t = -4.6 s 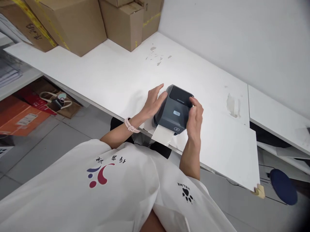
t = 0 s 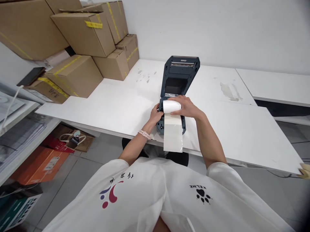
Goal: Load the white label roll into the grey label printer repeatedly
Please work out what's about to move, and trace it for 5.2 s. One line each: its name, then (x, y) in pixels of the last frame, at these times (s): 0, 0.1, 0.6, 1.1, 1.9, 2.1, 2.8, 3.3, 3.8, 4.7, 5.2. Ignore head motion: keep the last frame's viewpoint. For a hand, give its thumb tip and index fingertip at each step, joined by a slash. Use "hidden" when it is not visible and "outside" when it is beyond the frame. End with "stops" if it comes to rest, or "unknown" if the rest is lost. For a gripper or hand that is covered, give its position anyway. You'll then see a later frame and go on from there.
grey label printer: (174, 96) (175, 96) (173, 100) (174, 97) (175, 99) (177, 110) (173, 114) (173, 113) (173, 113) (174, 98) (172, 101)
white label roll: (172, 107) (174, 106) (171, 110) (171, 109) (171, 111) (171, 111) (171, 111) (171, 111) (171, 111) (171, 111) (188, 107)
left hand: (163, 114)/(162, 103) (164, 114)/(162, 103) (164, 114)/(164, 103) (163, 112)/(161, 102) (163, 109)/(158, 102) (158, 103)/(154, 98) (162, 126)/(158, 125) (168, 136)/(160, 144) (159, 122)/(158, 113) (161, 113)/(160, 110) (160, 113)/(160, 109)
right hand: (171, 113)/(168, 100) (171, 113)/(169, 100) (172, 114)/(171, 105) (174, 111)/(171, 104) (213, 69)/(188, 68) (195, 100)/(182, 104) (180, 117)/(188, 108) (173, 118)/(185, 102) (184, 125)/(189, 115) (171, 101)/(172, 91) (184, 117)/(185, 98)

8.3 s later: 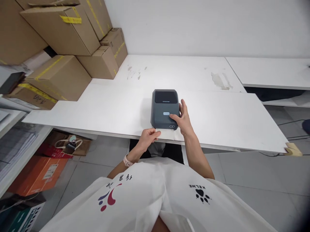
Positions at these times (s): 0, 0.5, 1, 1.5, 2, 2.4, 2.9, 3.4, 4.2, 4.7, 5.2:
grey label printer: (165, 109) (166, 110) (167, 98) (166, 92) (165, 96) (165, 96) (164, 90) (165, 92) (165, 97) (165, 109) (166, 109)
white label roll: (164, 107) (164, 107) (164, 107) (164, 105) (184, 103) (196, 114) (167, 100) (163, 105) stops
left hand: (162, 131)/(156, 138) (153, 121)/(150, 114) (153, 105)/(150, 95) (153, 109)/(153, 105) (154, 110)/(153, 105) (153, 110)/(153, 105) (154, 110)/(153, 105) (153, 110)/(153, 105) (152, 107)/(152, 105) (160, 111)/(151, 103) (158, 128)/(155, 133)
right hand: (170, 114)/(181, 99) (172, 116)/(181, 103) (184, 82)/(197, 65) (162, 103)/(160, 94) (181, 113)/(182, 92) (190, 120)/(196, 108) (168, 108)/(167, 93) (165, 111)/(161, 100) (202, 61)/(181, 65) (171, 111)/(176, 97) (172, 112)/(182, 101)

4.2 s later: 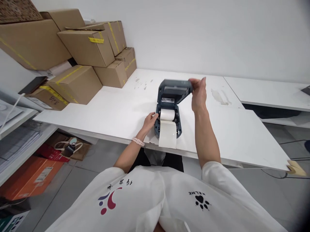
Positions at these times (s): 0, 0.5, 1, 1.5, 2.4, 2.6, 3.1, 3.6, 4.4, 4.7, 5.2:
grey label printer: (169, 106) (169, 117) (169, 117) (169, 118) (170, 105) (169, 104) stops
white label roll: (168, 115) (168, 115) (168, 115) (168, 115) (168, 115) (168, 115) (167, 113) (199, 124) (168, 113) (166, 115) (165, 115)
left hand: (157, 114)/(156, 113) (165, 118)/(156, 111) (161, 134)/(158, 139) (158, 131)/(158, 138) (160, 116)/(155, 108) (159, 118)/(157, 113) stops
right hand: (203, 79)/(185, 80) (175, 119)/(180, 107) (175, 120)/(185, 111) (170, 120)/(181, 105) (182, 82)/(194, 72) (177, 80)/(189, 67) (165, 120)/(162, 109) (194, 127)/(199, 116) (171, 119)/(167, 107) (166, 118)/(164, 109) (165, 118)/(163, 112)

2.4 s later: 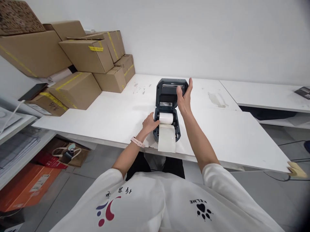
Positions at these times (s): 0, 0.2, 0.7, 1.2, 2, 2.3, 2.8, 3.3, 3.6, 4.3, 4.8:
grey label printer: (168, 109) (167, 107) (167, 106) (167, 109) (166, 106) (167, 108) (166, 108) (167, 109) (167, 116) (168, 121) (168, 120)
white label roll: (166, 119) (166, 119) (165, 116) (197, 127) (166, 116) stops
left hand: (159, 120)/(154, 112) (157, 121)/(155, 117) (156, 121)/(156, 117) (156, 121)/(156, 117) (157, 121)/(156, 118) (156, 122)/(156, 117) (157, 121)/(156, 118) (157, 121)/(156, 118) (153, 115)/(152, 115) (162, 122)/(160, 120) (162, 142)/(160, 148)
right hand: (179, 87)/(190, 77) (173, 85)/(185, 72) (164, 123)/(160, 113) (193, 130)/(197, 119) (170, 122)/(165, 111) (164, 122)/(162, 113) (163, 122)/(161, 116) (192, 66)/(180, 71) (191, 95)/(177, 101) (174, 127)/(178, 119) (175, 127)/(176, 120)

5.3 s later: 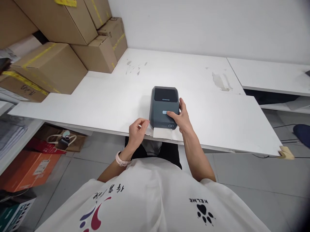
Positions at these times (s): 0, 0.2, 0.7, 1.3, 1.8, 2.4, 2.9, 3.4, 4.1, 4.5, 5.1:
grey label printer: (165, 107) (164, 107) (165, 108) (165, 93) (165, 91) (164, 94) (164, 92) (166, 90) (165, 94) (165, 95) (166, 106)
white label roll: (163, 104) (163, 104) (163, 104) (163, 104) (161, 103) (193, 110) (176, 97) (162, 102) (163, 104) (163, 104) hidden
left hand: (148, 122)/(149, 124) (154, 120)/(148, 110) (154, 120)/(150, 111) (155, 109)/(151, 102) (152, 108)/(152, 103) (152, 107)/(152, 103) (152, 107)/(152, 103) (152, 108)/(152, 102) (152, 108)/(152, 103) (151, 105)/(149, 103) (156, 113)/(149, 108)
right hand: (168, 111)/(180, 97) (165, 111)/(179, 95) (175, 122)/(180, 110) (176, 67)/(189, 53) (160, 111)/(156, 99) (187, 115)/(194, 103) (172, 110)/(171, 93) (166, 110)/(163, 100) (185, 42)/(187, 28) (176, 74)/(177, 60) (175, 113)/(178, 104)

